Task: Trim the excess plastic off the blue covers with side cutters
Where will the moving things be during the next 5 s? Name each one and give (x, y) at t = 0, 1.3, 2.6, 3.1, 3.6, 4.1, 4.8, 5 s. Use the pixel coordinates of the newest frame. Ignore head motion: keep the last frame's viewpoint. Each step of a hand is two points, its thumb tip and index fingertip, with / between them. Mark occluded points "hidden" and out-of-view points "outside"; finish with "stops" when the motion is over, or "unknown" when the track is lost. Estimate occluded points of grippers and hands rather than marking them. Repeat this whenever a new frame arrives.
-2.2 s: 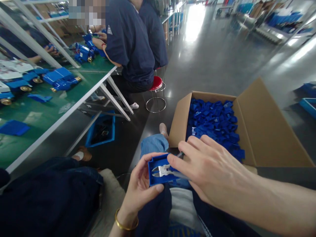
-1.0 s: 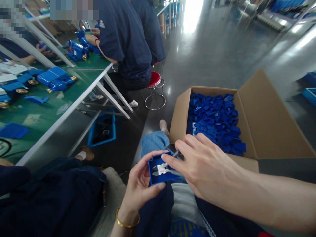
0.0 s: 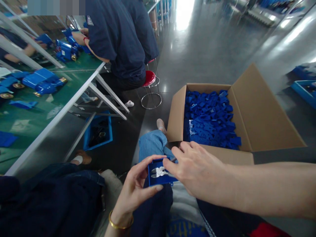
side cutters: (164, 171) (166, 158) (181, 151) (178, 165) (180, 164) (180, 167) (184, 150) (184, 135)
blue plastic cover: (160, 172) (148, 156) (145, 164) (151, 168) (156, 169) (158, 172) (146, 167) (145, 166)
left hand: (164, 188)/(160, 158) (153, 160)/(141, 145) (153, 183)/(152, 151) (163, 186)/(156, 153) (170, 185)/(161, 153) (170, 191)/(164, 158) (151, 185)/(152, 155) (143, 181)/(150, 155)
right hand: (174, 166)/(169, 163) (170, 160)/(169, 157) (190, 155)/(177, 147) (190, 165)/(176, 152) (188, 160)/(178, 152) (192, 162)/(180, 159) (186, 155)/(178, 149) (185, 146)/(182, 143)

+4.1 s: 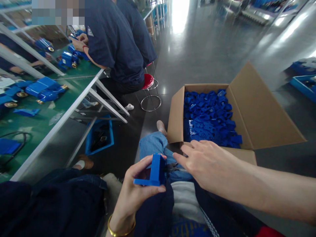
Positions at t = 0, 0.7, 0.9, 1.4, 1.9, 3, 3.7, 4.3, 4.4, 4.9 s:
side cutters: (178, 167) (181, 149) (181, 135) (169, 143) (162, 155) (161, 148) (176, 162) (176, 162) (176, 162) (179, 164)
blue plastic cover: (156, 172) (144, 168) (143, 166) (147, 163) (155, 180) (144, 165) (144, 166) (145, 168) (145, 168) (149, 169)
left hand: (168, 189)/(162, 158) (149, 184)/(151, 156) (141, 180)/(148, 156) (141, 166)/(149, 156) (150, 161)/(169, 169) (158, 168)/(148, 158) (157, 166)/(142, 158) (159, 168)/(144, 158) (159, 169)/(145, 158) (161, 171)/(147, 159)
right hand: (190, 161)/(178, 158) (183, 154)/(176, 149) (183, 145)/(180, 143) (161, 150)/(162, 149) (154, 171)/(156, 164) (151, 157)/(157, 155) (187, 158)/(169, 154) (186, 157)/(172, 155) (186, 156)/(172, 155) (189, 158)/(173, 157)

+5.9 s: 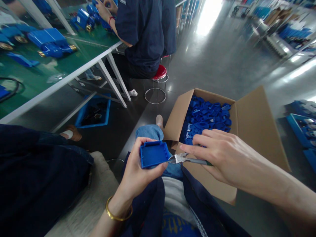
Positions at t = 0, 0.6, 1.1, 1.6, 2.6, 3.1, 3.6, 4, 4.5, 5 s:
side cutters: (186, 158) (186, 158) (186, 158) (186, 158) (186, 158) (185, 159) (185, 160) (185, 161) (184, 161) (187, 138)
blue plastic cover: (155, 154) (155, 154) (154, 154) (154, 155) (155, 155) (154, 155) (154, 155) (154, 155) (153, 154) (147, 149)
left hand: (167, 160)/(154, 145) (166, 161)/(155, 145) (167, 161)/(156, 146) (167, 161)/(156, 146) (167, 161)/(156, 146) (167, 162)/(156, 146) (167, 162)/(156, 146) (167, 163)/(156, 147) (166, 161)/(155, 146) (159, 152)/(149, 141)
right hand: (198, 154)/(181, 150) (197, 154)/(181, 149) (198, 154)/(181, 150) (198, 154)/(181, 151) (198, 154)/(182, 151) (197, 154)/(182, 151) (200, 153)/(182, 153) (202, 155)/(186, 158) (202, 155)/(184, 154) (195, 141)/(181, 133)

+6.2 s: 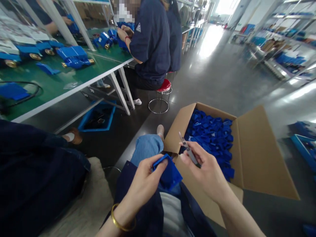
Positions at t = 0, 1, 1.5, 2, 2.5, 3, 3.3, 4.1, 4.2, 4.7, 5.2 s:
side cutters: (189, 151) (177, 168) (176, 169) (175, 168) (176, 168) (178, 172) (180, 174) (182, 163) (182, 163) (171, 172) (180, 169)
blue plastic cover: (167, 172) (161, 170) (160, 169) (160, 167) (160, 169) (161, 171) (160, 179) (144, 181) (142, 183) (140, 184) (151, 183)
left hand: (170, 159)/(173, 165) (157, 162)/(164, 156) (156, 162)/(162, 155) (156, 162)/(163, 155) (157, 161)/(163, 156) (157, 164)/(165, 157) (160, 165)/(170, 164) (155, 169)/(156, 165) (153, 170)/(153, 167) (152, 169)/(152, 168) (160, 169)/(159, 167)
right hand: (180, 158)/(177, 151) (180, 173)/(173, 159) (177, 174)/(172, 161) (179, 173)/(173, 162) (179, 174)/(173, 161) (179, 178)/(172, 165) (176, 187)/(170, 182) (186, 167)/(184, 159) (186, 167)/(184, 160) (174, 174)/(166, 161) (191, 183)/(175, 160)

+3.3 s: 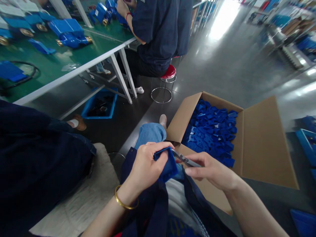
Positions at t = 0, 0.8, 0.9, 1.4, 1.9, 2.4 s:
side cutters: (187, 161) (187, 151) (187, 150) (177, 158) (187, 156) (186, 161)
blue plastic cover: (167, 164) (151, 165) (149, 167) (147, 168) (158, 168) (162, 167)
left hand: (166, 151)/(177, 151) (162, 154)/(162, 151) (160, 155)/(160, 152) (159, 155)/(159, 153) (167, 155)/(167, 153) (164, 152)/(170, 154)
right hand: (183, 173)/(176, 168) (191, 155)/(189, 146) (191, 154)/(189, 148) (181, 160)/(172, 148) (197, 169)/(182, 147) (196, 174)/(178, 152)

